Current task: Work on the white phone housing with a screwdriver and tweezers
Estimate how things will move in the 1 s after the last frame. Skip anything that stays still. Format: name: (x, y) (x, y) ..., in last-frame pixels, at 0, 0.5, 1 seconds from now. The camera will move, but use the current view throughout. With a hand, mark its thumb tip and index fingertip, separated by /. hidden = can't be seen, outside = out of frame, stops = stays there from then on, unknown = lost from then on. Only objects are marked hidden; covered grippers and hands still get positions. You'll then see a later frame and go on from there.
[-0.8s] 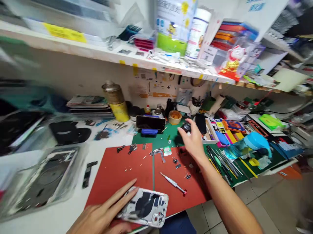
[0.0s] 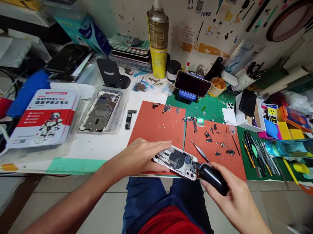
black handheld air blower: (213, 178) (206, 171) (208, 173)
right hand: (206, 180)/(207, 166) (201, 173)/(200, 159) (204, 172)/(204, 160)

